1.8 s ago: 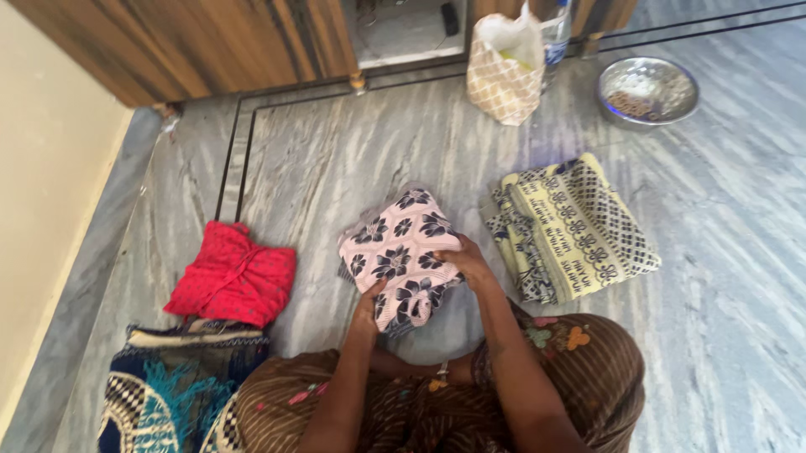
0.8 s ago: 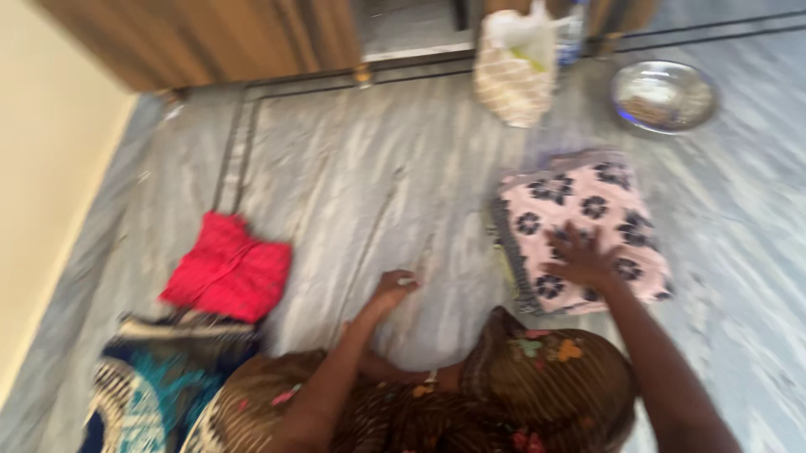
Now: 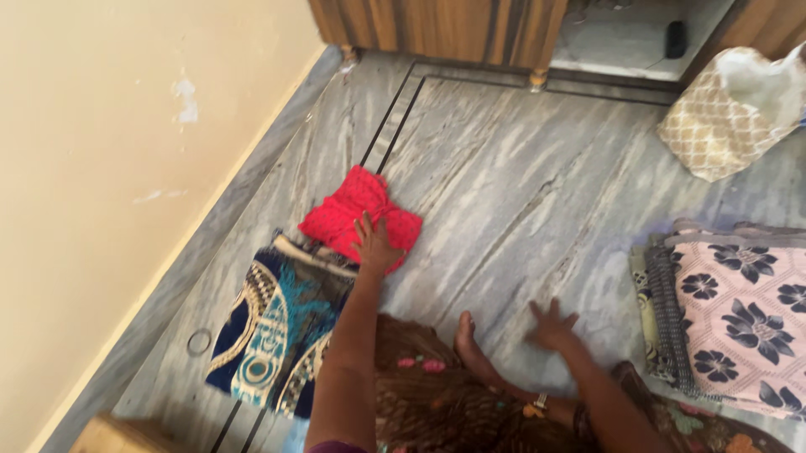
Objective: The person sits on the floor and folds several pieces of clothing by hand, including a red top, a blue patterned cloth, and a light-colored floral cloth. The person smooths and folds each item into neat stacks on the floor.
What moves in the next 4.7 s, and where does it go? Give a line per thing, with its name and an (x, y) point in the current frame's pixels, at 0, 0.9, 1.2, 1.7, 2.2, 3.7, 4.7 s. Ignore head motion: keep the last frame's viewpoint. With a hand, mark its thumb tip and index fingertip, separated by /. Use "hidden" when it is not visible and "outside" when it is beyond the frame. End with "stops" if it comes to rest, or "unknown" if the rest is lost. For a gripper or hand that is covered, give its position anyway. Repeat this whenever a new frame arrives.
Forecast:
red dotted top: (360, 219) (411, 227) (544, 250) outside (797, 344) (805, 326) (805, 326)
blue patterned cloth: (277, 327) (277, 327) (277, 327) (277, 327) (277, 327) (289, 361) (734, 371)
left hand: (403, 254)/(381, 218) (413, 233)/(413, 216) (512, 242)/(525, 223) (795, 414)/outside (609, 353)/(628, 328) (245, 330)/(227, 341) (640, 245)/(595, 224)
right hand: (526, 337)/(535, 297) (512, 317)/(529, 291) (601, 250)/(553, 243) outside outside (554, 348)/(554, 326) (752, 287)/(760, 241)

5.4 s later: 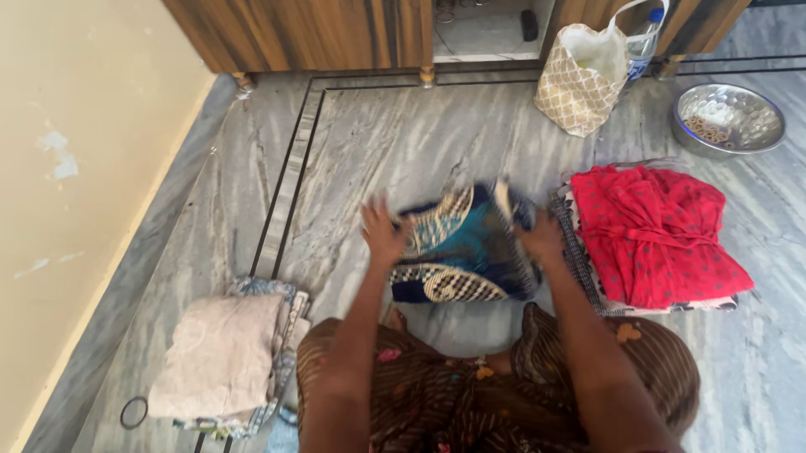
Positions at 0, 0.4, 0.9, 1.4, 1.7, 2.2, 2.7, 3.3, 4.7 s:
blue patterned cloth: (460, 245) (478, 221) (468, 230) (472, 244) (460, 235) (391, 221) (422, 228) (420, 240) (449, 246)
left hand: (413, 219)/(383, 195) (429, 256)/(394, 236) (426, 262)/(421, 259) (465, 289)/(471, 263) (399, 235)/(404, 229) (359, 231)/(329, 225) (394, 229)/(381, 201) (337, 285)/(330, 279) (397, 295)/(378, 282)
right hand: (506, 224)/(529, 209) (437, 252)/(434, 232) (461, 272)/(456, 238) (511, 262)/(516, 239) (471, 266)/(466, 261) (448, 302)/(439, 277) (455, 287)/(444, 277) (527, 278)/(528, 271) (579, 212)/(572, 227)

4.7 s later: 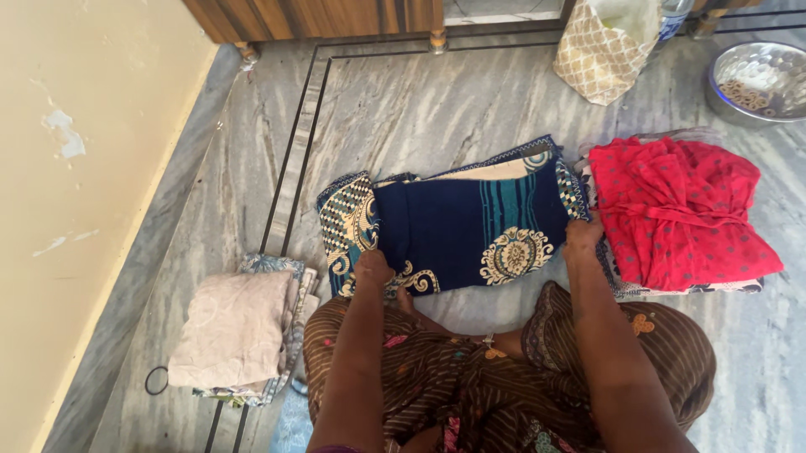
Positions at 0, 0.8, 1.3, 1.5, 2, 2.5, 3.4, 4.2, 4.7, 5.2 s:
blue patterned cloth: (451, 226) (432, 230) (465, 223) (463, 225) (415, 231) (414, 228) (549, 147) (684, 197) (643, 199) (645, 201)
left hand: (396, 274)/(378, 261) (282, 230)/(272, 225) (431, 266)/(435, 248) (435, 286)/(439, 262) (379, 239)/(365, 238) (384, 245)/(351, 242) (492, 172)/(478, 159) (441, 243)/(449, 239) (287, 352)/(252, 330) (267, 343)/(243, 332)
right hand: (585, 194)/(577, 210) (575, 201)/(572, 202) (555, 214)/(571, 203) (535, 211)/(546, 200) (400, 288)/(391, 268) (466, 248)/(479, 234) (611, 173)/(609, 140) (640, 208)/(663, 182) (644, 204)/(672, 175) (543, 240)/(539, 218)

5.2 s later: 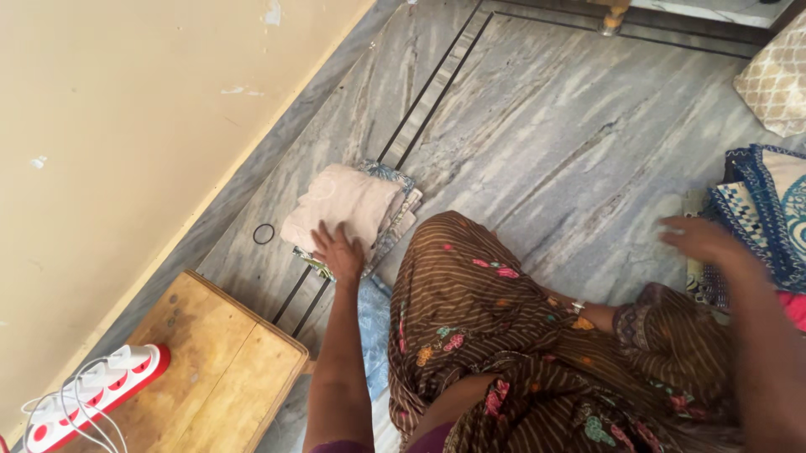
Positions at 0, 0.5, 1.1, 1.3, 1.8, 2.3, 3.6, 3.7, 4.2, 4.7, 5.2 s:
plain beige cloth: (340, 209) (340, 209) (326, 214) (338, 201) (512, 119) (778, 173) outside stops
large cream cloth with blue flowers: (388, 176) (388, 176) (388, 176) (388, 176) (388, 176) (388, 176) (388, 176) (388, 176) (388, 176) (388, 176) (350, 206)
left hand: (358, 241)/(343, 225) (365, 213)/(372, 185) (356, 189)/(354, 189) (346, 164)/(343, 168) (491, 116)/(476, 86) outside (389, 206)/(369, 186) (364, 230)/(335, 212) (345, 242)/(299, 242) (390, 237)/(367, 203) (371, 222)/(366, 216)
right hand: (648, 237)/(650, 217) (515, 255)/(516, 248) (512, 262)/(513, 262) (513, 263)/(513, 263) (544, 228)/(583, 189) (766, 226)/(789, 203) (596, 248)/(589, 234) (573, 245)/(570, 231) (562, 270)/(561, 251) stops

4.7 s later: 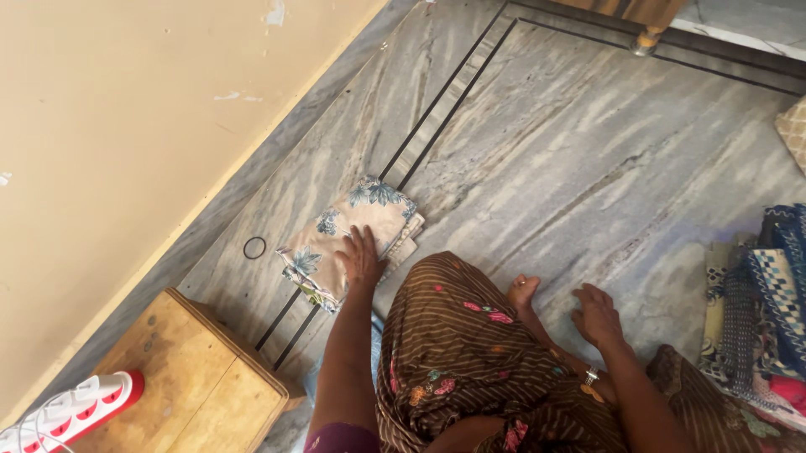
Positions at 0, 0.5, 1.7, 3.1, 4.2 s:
large cream cloth with blue flowers: (346, 237) (342, 234) (357, 233) (571, 170) outside
left hand: (387, 264)/(364, 226) (368, 246)/(363, 239) (348, 219)/(326, 216) (509, 181)/(505, 144) (748, 310)/(733, 305)
right hand: (573, 313)/(573, 288) (573, 315)/(573, 291) (576, 312)/(576, 293) (610, 256)/(596, 231) outside

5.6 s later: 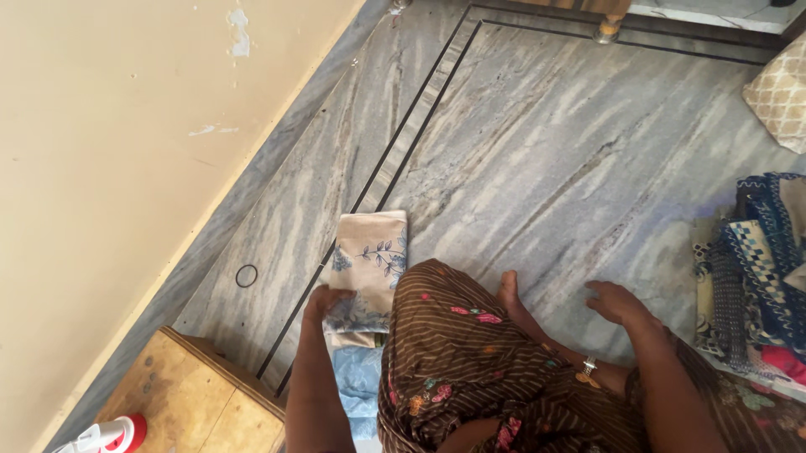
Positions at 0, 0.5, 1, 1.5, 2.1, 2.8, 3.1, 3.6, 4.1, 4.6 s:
small cream floral cloth with green layer: (366, 274) (412, 182) (597, 236) (586, 246) (554, 259) (570, 252) (554, 263) (519, 264) (355, 142) (346, 241)
left hand: (355, 288)/(345, 291) (400, 202)/(390, 183) (545, 245)/(531, 214) (562, 253)/(548, 228) (515, 262)/(516, 227) (508, 264)/(509, 233) (521, 262)/(513, 241) (507, 262)/(503, 243) (353, 185)/(341, 151) (390, 292)/(382, 268)
right hand: (586, 300)/(585, 280) (577, 286)/(577, 267) (612, 251)/(575, 243) (581, 253)/(565, 253) (578, 252)/(566, 252) (627, 244)/(620, 247) (547, 278)/(551, 258) (534, 293)/(520, 276) (780, 248)/outside outside

